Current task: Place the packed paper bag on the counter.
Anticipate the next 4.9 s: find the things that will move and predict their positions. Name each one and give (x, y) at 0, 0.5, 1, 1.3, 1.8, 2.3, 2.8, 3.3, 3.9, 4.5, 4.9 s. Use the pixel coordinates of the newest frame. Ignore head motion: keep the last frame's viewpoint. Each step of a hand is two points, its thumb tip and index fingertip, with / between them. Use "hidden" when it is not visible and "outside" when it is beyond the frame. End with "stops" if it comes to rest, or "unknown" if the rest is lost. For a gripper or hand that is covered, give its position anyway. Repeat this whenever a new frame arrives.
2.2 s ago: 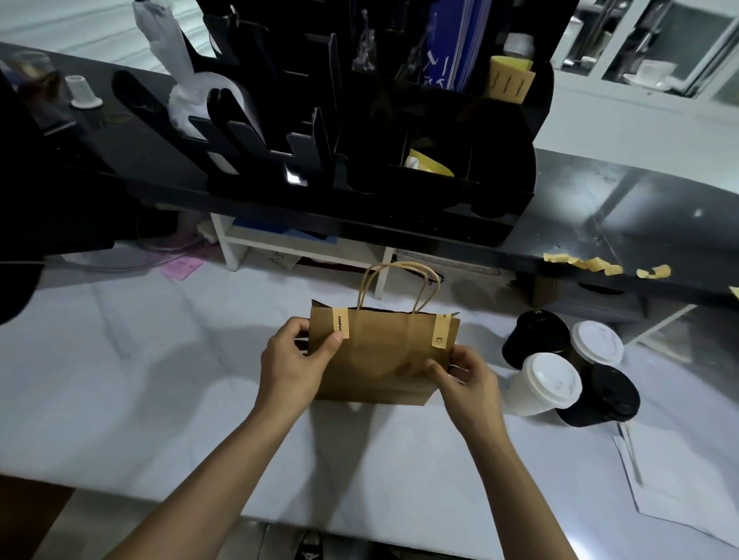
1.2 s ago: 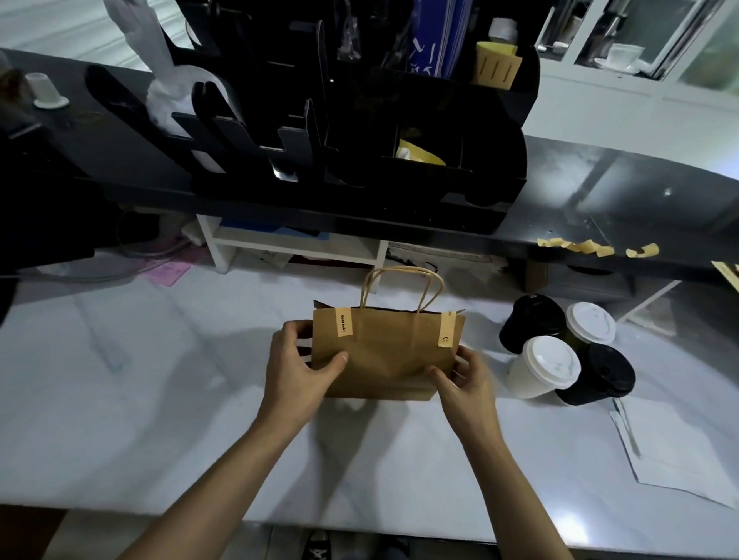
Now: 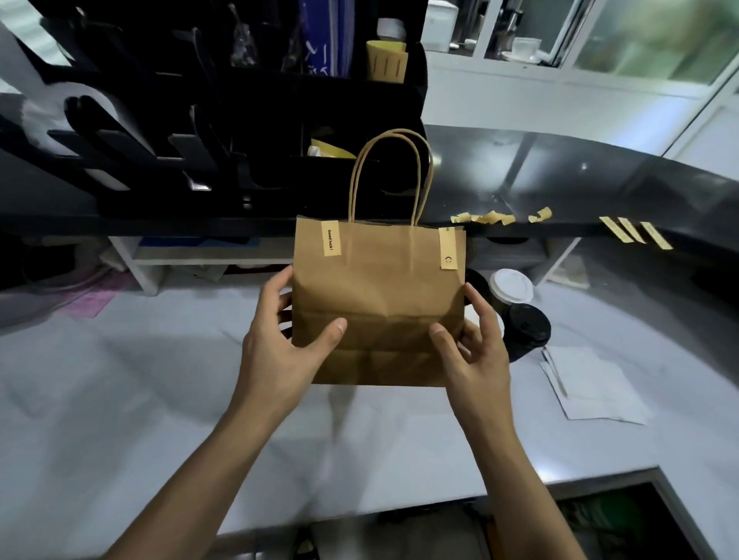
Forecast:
brown paper bag sealed with labels: (379, 304) (525, 356) (728, 454) outside outside outside outside hidden hidden hidden hidden
left hand: (348, 326)/(300, 263) (488, 373)/(435, 296) (680, 461)/(621, 363) outside/(729, 411) outside outside outside unknown
right hand: (439, 327)/(469, 284) (570, 375)/(612, 336) outside outside outside outside unknown

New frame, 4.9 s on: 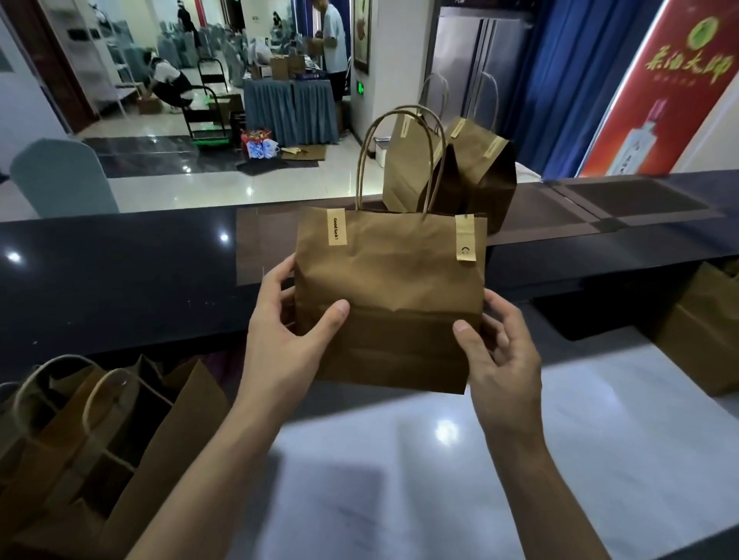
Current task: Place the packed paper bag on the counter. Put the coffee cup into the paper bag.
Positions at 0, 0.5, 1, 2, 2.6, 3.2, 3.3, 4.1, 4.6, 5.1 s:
brown paper bag sealed with labels: (390, 300) (407, 240) (401, 219) (388, 190) (384, 188) (382, 186) (374, 198) (374, 198) (374, 198) hidden
open brown paper bag: (144, 462) (144, 462) (144, 462) (144, 462) (144, 462) (144, 462) (144, 462) (144, 462) (144, 462) (171, 461)
left hand: (346, 306)/(305, 253) (370, 227)/(332, 187) (357, 220)/(331, 185) (401, 229)/(377, 190) (378, 217)/(363, 185) (375, 217)/(359, 183) (371, 221)/(354, 186) (259, 299)/(235, 262) (132, 431)/(118, 401) (112, 501)/(109, 489)
right hand: (459, 321)/(478, 289) (459, 258)/(475, 227) (427, 251)/(443, 221) (413, 228)/(419, 213) (403, 215)/(409, 205) (403, 211)/(408, 203) (399, 214)/(403, 205) (297, 255)/(291, 241) (211, 315)/(200, 302) (186, 363)/(171, 375)

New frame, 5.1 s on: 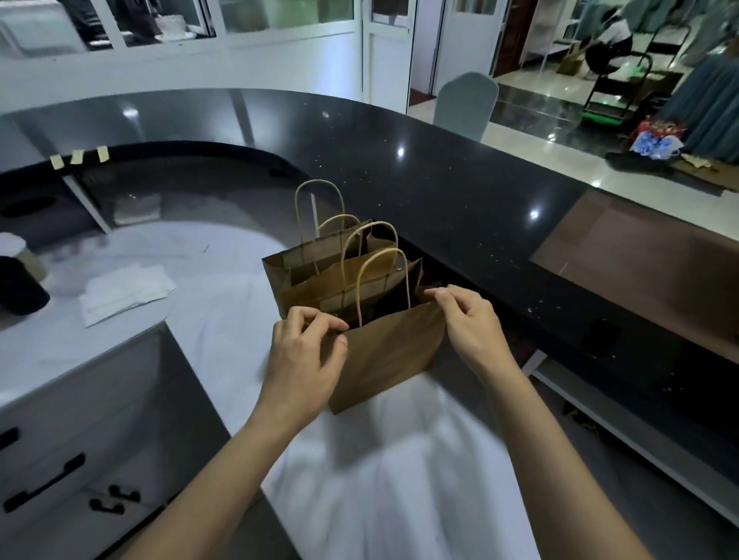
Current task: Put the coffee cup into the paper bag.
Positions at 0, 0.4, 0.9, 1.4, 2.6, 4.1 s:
open brown paper bag: (379, 343) (379, 355) (379, 365) (346, 386) (100, 419) outside
left hand: (341, 334)/(345, 325) (329, 330)/(335, 332) (326, 367)/(319, 311) (273, 410)/(250, 331) outside outside
right hand: (442, 289)/(425, 288) (436, 310)/(424, 317) (444, 347)/(437, 306) (407, 366)/(407, 315) (23, 407)/(26, 349) outside

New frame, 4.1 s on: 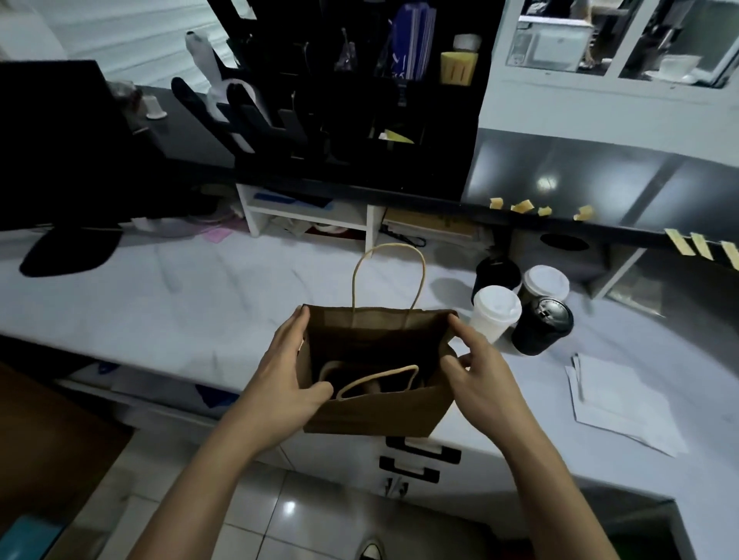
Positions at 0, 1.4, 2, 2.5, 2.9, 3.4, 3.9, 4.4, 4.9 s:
open brown paper bag: (374, 372) (364, 261) (365, 253) (369, 261) (370, 261) (370, 259) (370, 258) stops
white coffee cup with white lid: (493, 313) (493, 313) (493, 313) (493, 313) (489, 315) (483, 293) (455, 199) (391, 230) (362, 257)
left hand: (325, 382)/(307, 303) (332, 260)/(326, 209) (337, 258)/(328, 204) (339, 260)/(329, 207) (339, 262)/(329, 209) (342, 262)/(329, 206) stops
right hand: (446, 354)/(451, 311) (417, 256)/(429, 228) (418, 247)/(421, 215) (475, 284)/(508, 273) (471, 305)/(509, 289) (461, 289)/(505, 270) (438, 193)/(479, 167) (381, 230)/(400, 197) (358, 267)/(355, 226)

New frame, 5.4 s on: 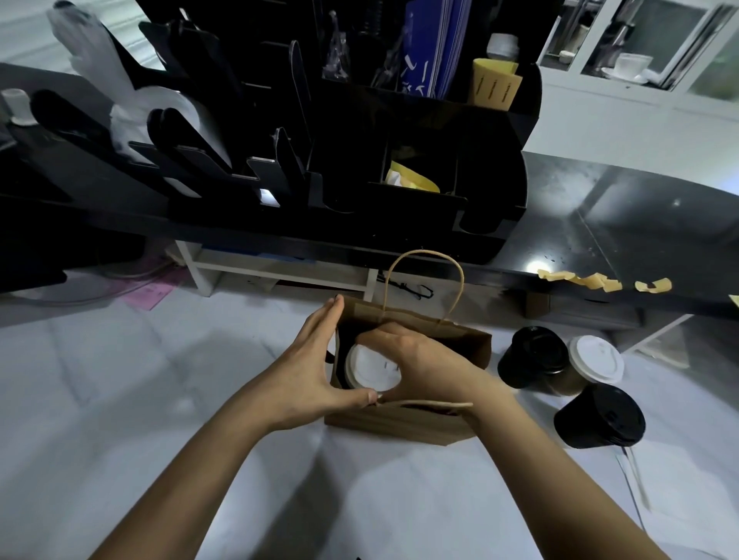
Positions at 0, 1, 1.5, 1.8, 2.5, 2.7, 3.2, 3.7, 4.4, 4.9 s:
open brown paper bag: (404, 381) (406, 376) (410, 372) (420, 373) (419, 371) (421, 372) (420, 369) (420, 372) (418, 374) (416, 377)
black coffee cup with black lid: (532, 357) (532, 357) (532, 357) (532, 356) (533, 355) (532, 355) (517, 361) (530, 344) (513, 342) (452, 364)
right hand: (375, 389)/(355, 329) (375, 392)/(353, 330) (425, 345)/(419, 319) (483, 329)/(479, 330) (526, 347)/(547, 325) (518, 346)/(554, 319) (502, 369)/(536, 337) (514, 342)/(555, 306) (508, 334)/(535, 287) (436, 397)/(440, 324)

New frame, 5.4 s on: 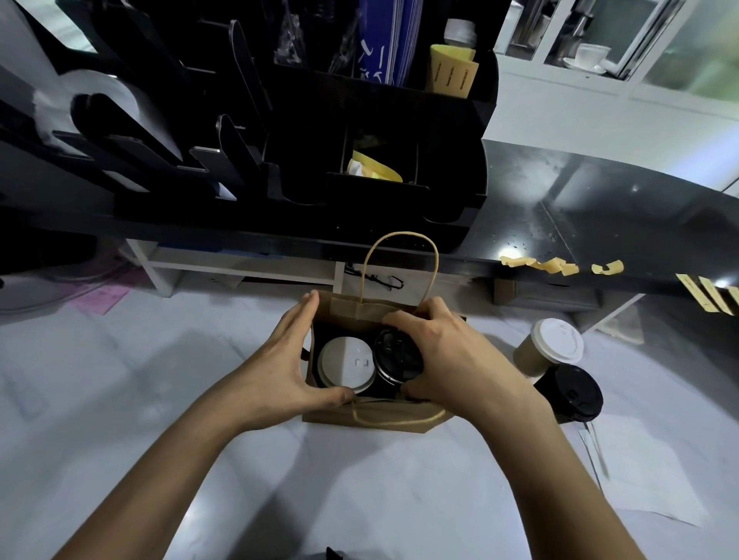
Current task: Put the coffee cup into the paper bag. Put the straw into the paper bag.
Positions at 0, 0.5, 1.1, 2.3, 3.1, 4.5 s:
open brown paper bag: (380, 368) (379, 367) (379, 367) (367, 362) (362, 372) (362, 372)
left hand: (350, 395)/(316, 287) (349, 394)/(316, 287) (351, 397)/(318, 287) (340, 386)/(302, 282) (312, 318)/(315, 278) (355, 79)/(359, 23)
right hand: (408, 380)/(385, 313) (403, 386)/(398, 324) (410, 374)/(396, 320) (414, 335)/(409, 312) (428, 295)/(417, 274) (387, 60)/(381, 45)

